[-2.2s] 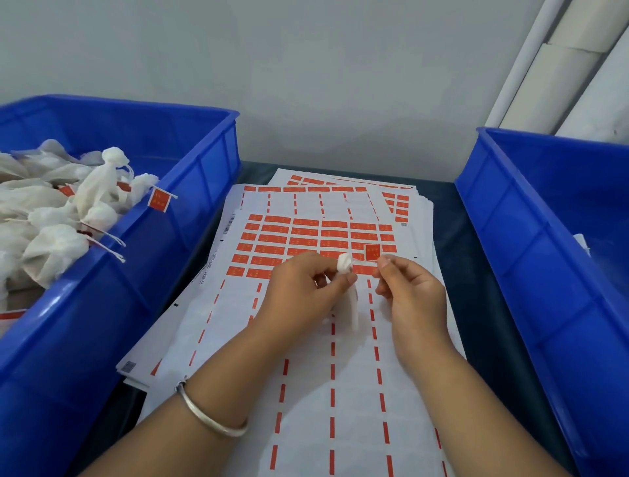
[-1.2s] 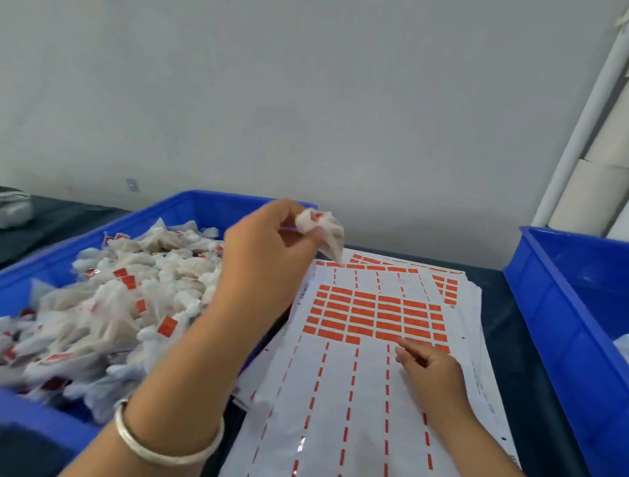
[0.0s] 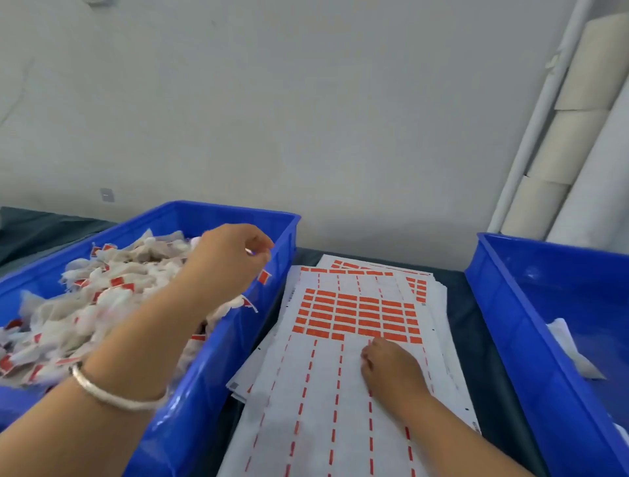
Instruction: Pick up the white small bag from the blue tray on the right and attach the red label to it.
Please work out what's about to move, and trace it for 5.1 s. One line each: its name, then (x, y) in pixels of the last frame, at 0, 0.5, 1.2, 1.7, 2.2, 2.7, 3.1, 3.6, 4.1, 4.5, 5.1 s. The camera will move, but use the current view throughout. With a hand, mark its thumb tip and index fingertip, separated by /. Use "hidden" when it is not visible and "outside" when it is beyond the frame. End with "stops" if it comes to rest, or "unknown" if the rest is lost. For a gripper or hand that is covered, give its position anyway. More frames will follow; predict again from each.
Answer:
small white drawstring bag: (570, 346) (570, 346) (564, 344) (594, 315) (470, 245) (399, 332) (398, 338) (386, 334) (394, 359) (405, 356) (397, 374)
left hand: (264, 247)/(272, 245) (390, 392)/(389, 375) (398, 393)/(392, 371) (401, 391)/(390, 359) (398, 383)/(390, 365) (381, 316)/(378, 309) (383, 322)/(382, 314) (380, 321)/(380, 319) (396, 328)/(402, 326) (378, 328)/(382, 319) (355, 314)/(361, 309)
right hand: (357, 350)/(358, 354) (560, 285)/(539, 290) (585, 359)/(598, 363) (619, 338)/(615, 349) (477, 250)/(472, 241) (410, 329)/(400, 321) (406, 337)/(395, 329) (401, 329)/(400, 310) (390, 330)/(392, 321) (393, 336)/(401, 332) (383, 340)/(386, 346)

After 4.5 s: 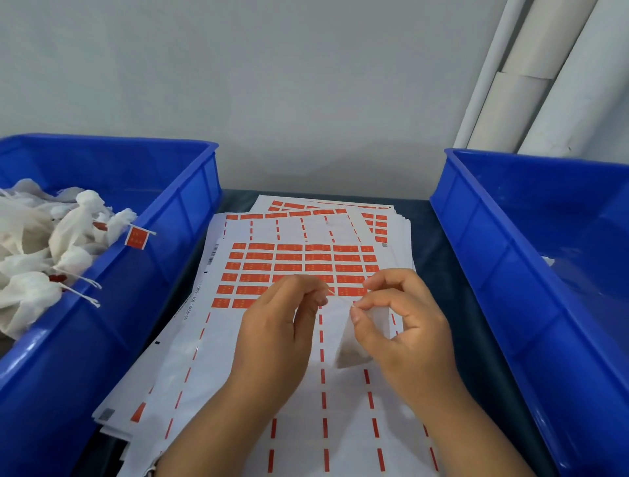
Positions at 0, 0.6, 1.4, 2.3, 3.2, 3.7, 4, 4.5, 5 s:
small white drawstring bag: (362, 339) (352, 362) (344, 330) (383, 308) (351, 348) (347, 337) (347, 330) (355, 328) (367, 328)
left hand: (320, 298)/(326, 284) (289, 278)/(294, 272) (268, 268)/(269, 255) (344, 330)/(355, 319) (335, 306)/(343, 310) (331, 299)/(338, 305) (328, 298)/(338, 307) (327, 306)/(336, 315) (342, 304)/(341, 307)
right hand: (344, 309)/(354, 303) (330, 314)/(334, 323) (319, 334)/(336, 352) (373, 284)/(362, 282) (324, 344)/(322, 347) (321, 332)/(332, 332) (325, 320)/(329, 306) (341, 314)/(336, 307) (356, 292)/(350, 291)

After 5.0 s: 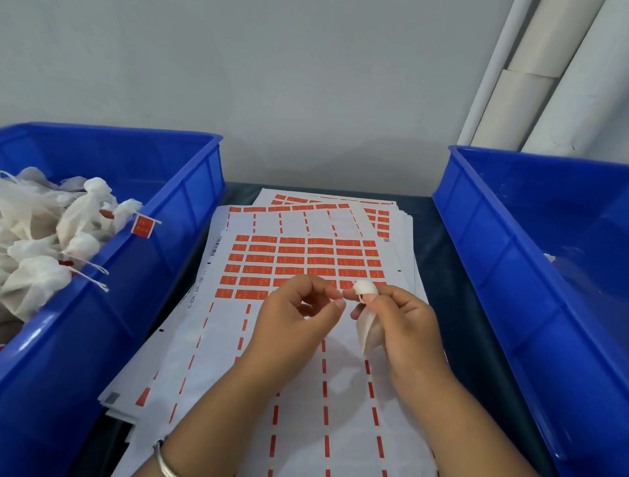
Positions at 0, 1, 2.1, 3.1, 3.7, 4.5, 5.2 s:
small white drawstring bag: (369, 320) (363, 323) (354, 329) (331, 361) (354, 343) (339, 328) (335, 328)
left hand: (345, 296)/(344, 297) (351, 313)/(346, 309) (329, 291)/(327, 287) (308, 276)/(313, 275) (315, 259)/(318, 254) (315, 305)/(298, 277) (311, 301)/(304, 285)
right hand: (359, 283)/(353, 282) (351, 291)/(345, 287) (339, 305)/(342, 296) (323, 343)/(307, 297) (318, 268)/(310, 271) (331, 259)/(325, 265) (323, 266)/(328, 274)

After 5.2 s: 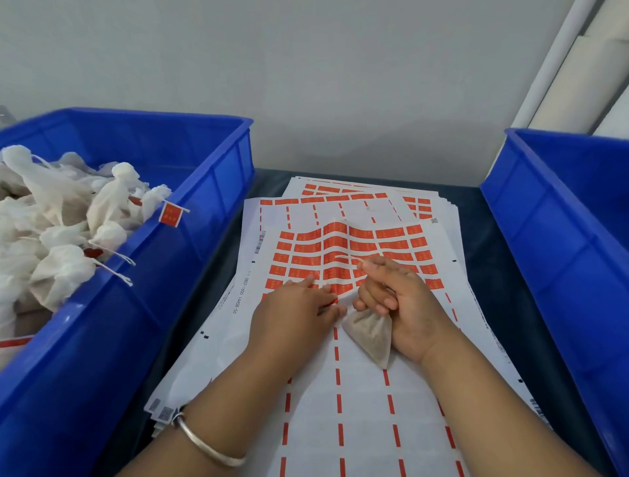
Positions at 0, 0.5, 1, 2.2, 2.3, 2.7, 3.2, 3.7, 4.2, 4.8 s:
small white drawstring bag: (371, 333) (371, 327) (362, 315) (322, 323) (322, 325) (323, 335) (319, 342) (319, 341) (317, 340) (315, 346)
red sticker label: (330, 300) (328, 296) (312, 288) (327, 251) (328, 253) (334, 259) (338, 265) (341, 266) (344, 268) (351, 274)
left hand: (344, 300)/(335, 281) (335, 291)/(336, 286) (314, 276)/(308, 283) (310, 247)/(331, 249) (311, 246)/(330, 250) (320, 251)/(339, 258) (322, 249)/(338, 251) (319, 244)/(335, 246) (323, 247)/(336, 247) (341, 258)/(350, 266)
right hand: (358, 263)/(365, 274) (361, 263)/(363, 273) (364, 253)/(351, 244) (334, 256)/(333, 262) (340, 251)/(339, 258) (346, 245)/(343, 255) (348, 245)/(346, 255) (351, 245)/(350, 255) stops

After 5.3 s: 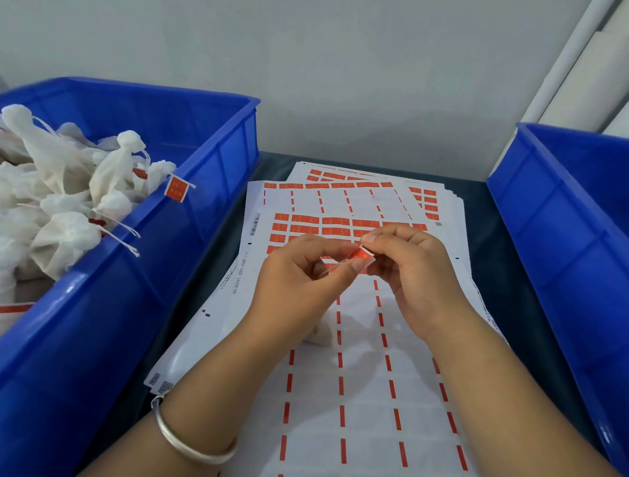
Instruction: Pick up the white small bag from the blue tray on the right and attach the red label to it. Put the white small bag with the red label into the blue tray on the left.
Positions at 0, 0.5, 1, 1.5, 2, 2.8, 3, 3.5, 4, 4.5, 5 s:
small white drawstring bag: (319, 332) (320, 332) (319, 330) (317, 326) (319, 326) (360, 311) (351, 295) (337, 271) (307, 198) outside outside
red sticker label: (361, 258) (357, 258) (348, 251) (343, 254) (345, 254) (380, 232) (379, 241) (360, 258) (244, 184) outside hidden
left hand: (371, 255)/(369, 243) (370, 268)/(362, 248) (361, 253)/(351, 239) (342, 239)/(345, 248) (343, 244)/(347, 254) (367, 284)/(363, 283) (356, 267)/(354, 268) (332, 247)/(327, 241) (299, 178)/(290, 168) outside outside
right hand: (361, 226)/(355, 237) (359, 226)/(355, 232) (343, 244)/(353, 222) (337, 244)/(353, 216) (339, 245)/(352, 227) (382, 224)/(391, 214) (382, 232)/(387, 222) (370, 242)/(369, 235) (349, 259)/(344, 254) (348, 265)/(341, 264) (349, 268)/(342, 267)

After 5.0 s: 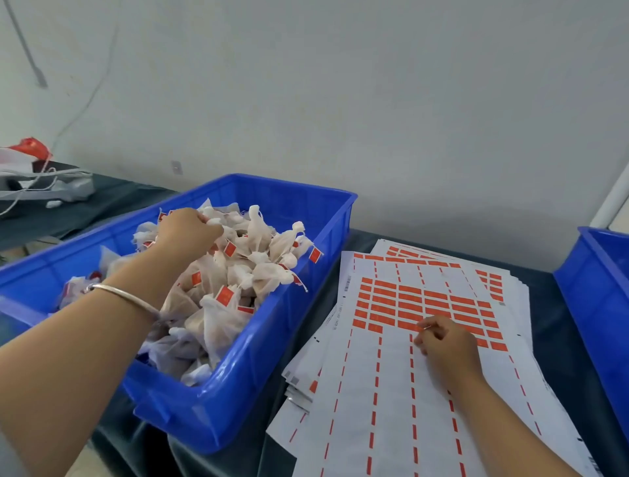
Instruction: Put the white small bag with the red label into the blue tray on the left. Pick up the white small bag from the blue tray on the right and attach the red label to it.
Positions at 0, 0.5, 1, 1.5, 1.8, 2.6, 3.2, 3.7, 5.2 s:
small white drawstring bag: hidden hidden hidden outside outside outside outside (452, 330) (438, 377)
left hand: (217, 227)/(216, 240) (275, 205)/(273, 206) (418, 370)/(426, 354) (440, 397)/(430, 367) (440, 396)/(428, 366) (439, 398)/(426, 369) (446, 366)/(437, 356) (446, 314)/(443, 290) (402, 314)/(408, 308)
right hand: (421, 327)/(416, 326) (415, 332)/(410, 326) (585, 305)/(555, 285) outside outside outside outside (477, 303)/(469, 304) (426, 343)/(433, 351)

